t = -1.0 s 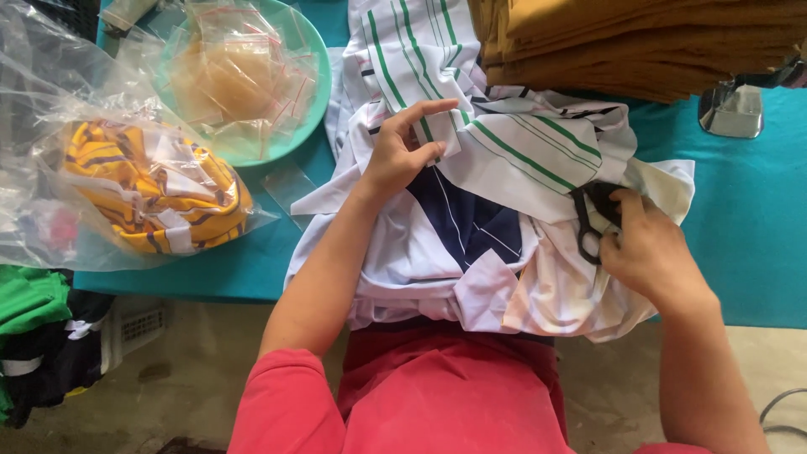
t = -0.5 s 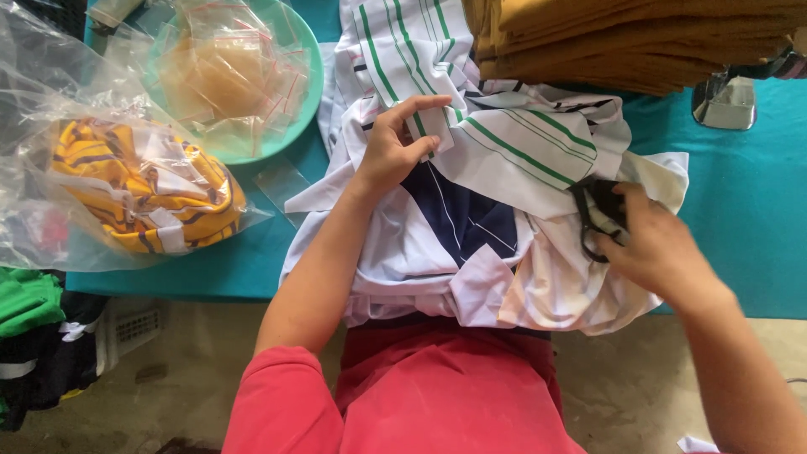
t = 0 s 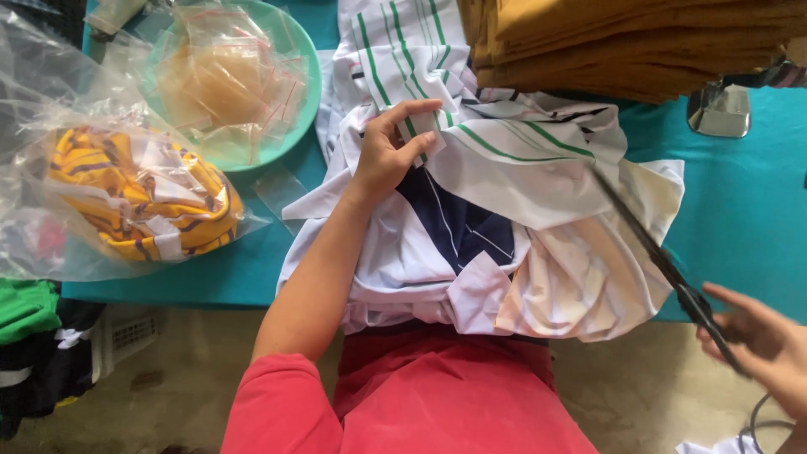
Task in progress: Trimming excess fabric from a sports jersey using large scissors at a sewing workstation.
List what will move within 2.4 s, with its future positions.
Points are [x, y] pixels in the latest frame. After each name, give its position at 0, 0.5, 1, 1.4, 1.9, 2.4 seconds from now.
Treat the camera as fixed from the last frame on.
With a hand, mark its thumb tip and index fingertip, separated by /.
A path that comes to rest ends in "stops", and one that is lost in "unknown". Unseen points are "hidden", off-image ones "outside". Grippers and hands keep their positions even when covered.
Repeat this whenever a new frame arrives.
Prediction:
large black scissors: [668, 269] [570, 222] [529, 139] [549, 127] [506, 87] [618, 111]
right hand: [705, 343]/[706, 284] [528, 344]/[511, 268] [477, 234]/[488, 189] [487, 217]/[523, 169] [521, 152]/[547, 107] [591, 199]/[587, 149]

